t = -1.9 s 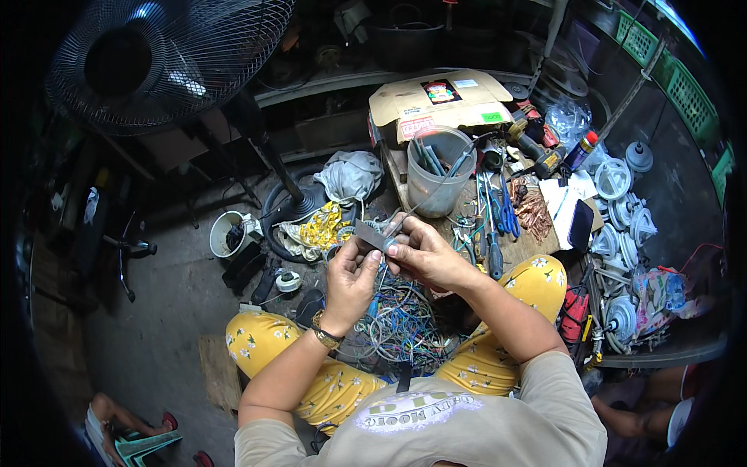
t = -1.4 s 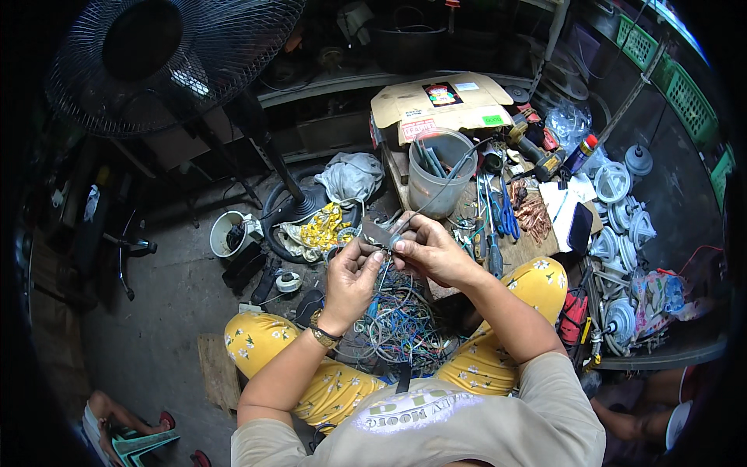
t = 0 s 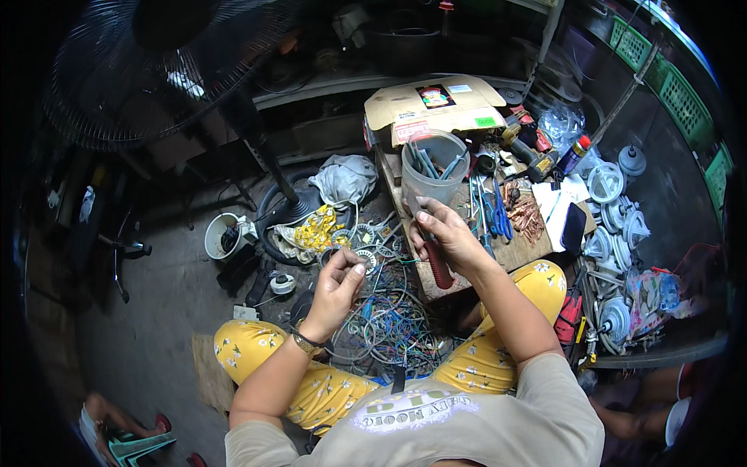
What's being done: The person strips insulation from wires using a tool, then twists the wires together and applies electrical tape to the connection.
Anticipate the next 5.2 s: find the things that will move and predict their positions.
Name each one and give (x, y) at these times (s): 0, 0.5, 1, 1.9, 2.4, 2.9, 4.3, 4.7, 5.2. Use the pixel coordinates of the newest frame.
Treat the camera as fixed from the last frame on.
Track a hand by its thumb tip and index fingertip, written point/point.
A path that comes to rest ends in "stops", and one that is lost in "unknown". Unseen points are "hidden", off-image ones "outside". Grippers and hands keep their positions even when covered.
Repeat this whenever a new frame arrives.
red-handled knife: (428, 239) (399, 248) (400, 251) (404, 257) (401, 258) (401, 257) (420, 253) (400, 261) (401, 262)
grey wire with copper core: (397, 231) (390, 239) (393, 240) (387, 253) (398, 240) (398, 241) (391, 255) (392, 252) (396, 245)
left hand: (363, 265)/(364, 269) (369, 258)/(371, 266) (369, 265)/(364, 272) (361, 270)/(357, 276) (365, 274)/(360, 279) (368, 278)/(362, 284) (368, 282)/(364, 287) (382, 269)/(382, 269) (380, 275)/(378, 275)
right hand: (417, 215)/(411, 216) (390, 242)/(387, 238) (391, 245)/(388, 242) (395, 249)/(390, 237) (390, 250)/(390, 246) (393, 250)/(392, 246) (409, 243)/(401, 237) (392, 255)/(389, 255) (395, 253)/(393, 252)

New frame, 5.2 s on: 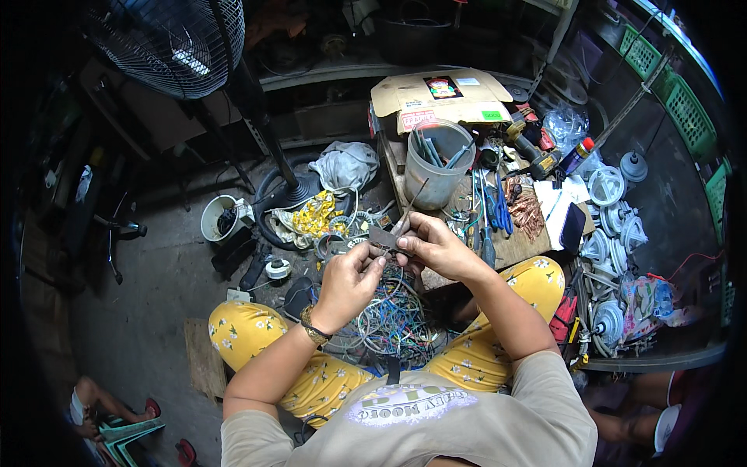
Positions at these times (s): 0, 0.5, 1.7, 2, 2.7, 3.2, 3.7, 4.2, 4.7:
red-handled knife: (404, 249) (413, 236) (408, 240) (410, 241) (482, 213) (451, 233) (408, 253) (477, 217) (440, 249)
grey wire with copper core: (399, 231) (402, 231) (395, 243) (396, 243) (414, 229) (396, 245) (398, 252) (418, 240) (405, 247)
right hand: (398, 239)/(396, 238) (407, 228)/(403, 222) (399, 232)/(395, 235) (399, 234)/(398, 237) (475, 188)/(472, 186) (440, 228)/(432, 215) (403, 245)/(404, 241) (462, 192)/(458, 184) (406, 242)/(411, 245)

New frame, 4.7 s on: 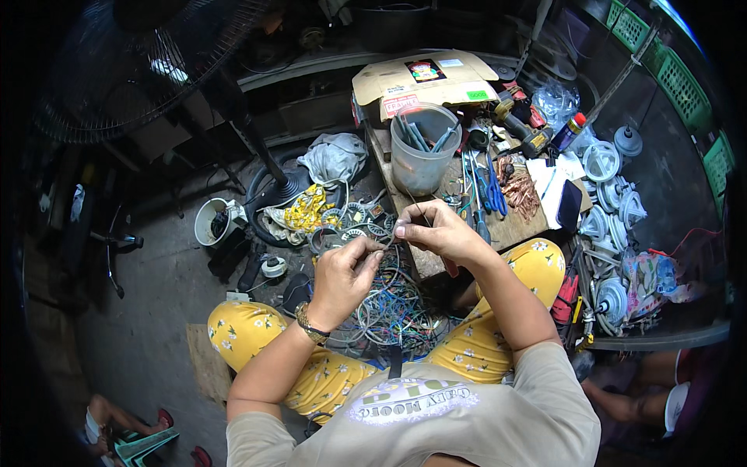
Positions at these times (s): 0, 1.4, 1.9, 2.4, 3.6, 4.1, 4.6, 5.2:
red-handled knife: (430, 237) (449, 213) (444, 260) (577, 250) (548, 213) (503, 177) (482, 173) (482, 173)
grey wire with copper core: (393, 237) (365, 205) (386, 265) (396, 242) (284, 186) (349, 189) (351, 197) (411, 211)
left hand: (378, 256)/(377, 252) (275, 196)/(283, 200) (354, 270)/(357, 266) (224, 243)/(224, 241) (264, 205)/(268, 209) (325, 186)/(333, 190) (310, 171)/(318, 169) (397, 216)/(390, 212)
right hand: (394, 232)/(399, 235) (444, 173)/(440, 176) (434, 262)/(414, 254) (560, 246)/(562, 240) (527, 204)/(501, 190) (494, 170)/(498, 158) (375, 211)/(367, 203) (424, 187)/(425, 180)

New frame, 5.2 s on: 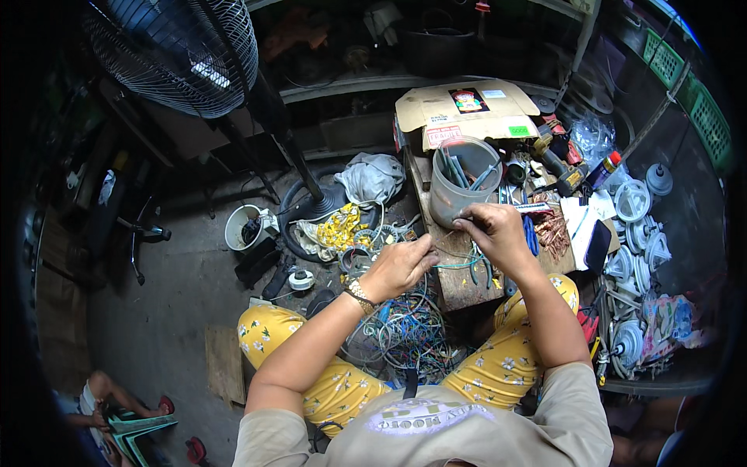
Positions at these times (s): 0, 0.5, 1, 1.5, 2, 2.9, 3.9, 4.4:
grey wire with copper core: (446, 248) (411, 233) (431, 227) (430, 220) (430, 223) hidden hidden hidden
left hand: (432, 250)/(425, 246) (382, 199)/(393, 201) (425, 223)/(421, 223) (423, 205)/(431, 220) (411, 198)/(427, 204) (426, 225)/(433, 214) (404, 218)/(410, 194) (407, 209)/(423, 186)
right hand: (461, 225)/(463, 219) (443, 237)/(437, 231) (442, 231)/(439, 227) (439, 213)/(441, 211) (428, 228)/(431, 222) (436, 211)/(419, 200) (423, 209)/(412, 191) (416, 212)/(420, 178)

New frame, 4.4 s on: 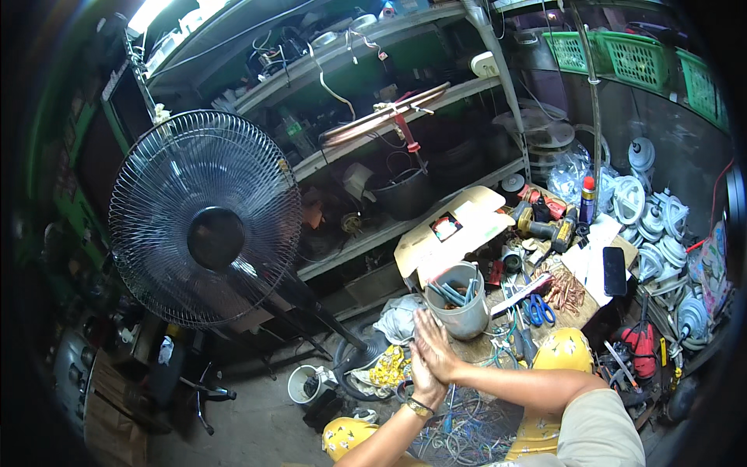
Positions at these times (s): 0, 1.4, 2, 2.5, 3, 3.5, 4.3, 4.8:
red-handled knife: (519, 294) (519, 294) (519, 294) (519, 294) (530, 278) (533, 255) (429, 297) (422, 311)
green and yellow wire: (481, 358) (481, 358) (503, 347) (504, 297) (510, 290) (433, 289) (425, 327) (385, 313)
left hand: (410, 343)/(421, 320) (422, 265)/(404, 256) (510, 327)/(503, 321) (512, 304)/(505, 304) (510, 295)/(507, 292) (410, 325)/(410, 327) (403, 363)/(408, 354) (386, 353)/(388, 356)
right hand: (415, 343)/(415, 315) (608, 228)/(630, 208) (598, 276)/(625, 248) (602, 272)/(627, 246) (529, 292)/(519, 287) (519, 263)/(516, 258) (411, 299)/(415, 309) (412, 312)/(410, 306)

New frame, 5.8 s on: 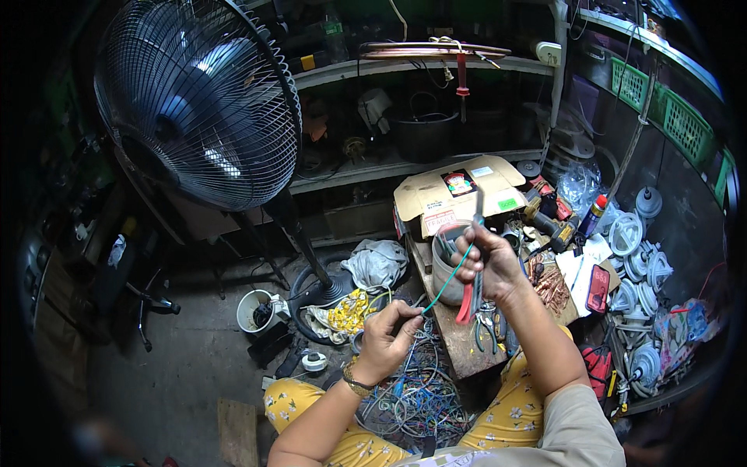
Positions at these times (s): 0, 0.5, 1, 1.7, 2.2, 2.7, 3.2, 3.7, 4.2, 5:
red-handled knife: (474, 257) (464, 249) (413, 300) (412, 307) (415, 309) (419, 307) (430, 286) (437, 276) (416, 298) (425, 295)
green and yellow wire: (451, 278) (397, 258) (422, 255) (431, 258) (434, 258) (438, 260) (424, 271) (423, 273) (412, 281) (417, 280)
left hand: (418, 318)/(414, 319) (383, 300)/(381, 304) (385, 307)/(385, 308) (392, 309)/(393, 308) (396, 315)/(395, 315) (396, 316)/(391, 321) (397, 323)/(392, 327) (388, 327)/(384, 329) (388, 324)/(387, 325) (388, 335)/(384, 336)
right hand: (477, 221)/(468, 238) (463, 235)/(452, 233) (406, 295)/(398, 286) (404, 300)/(395, 296) (405, 303)/(401, 300) (408, 300)/(405, 297) (423, 276)/(421, 276) (435, 263)/(428, 259) (410, 290)/(405, 288) (417, 284)/(414, 283)

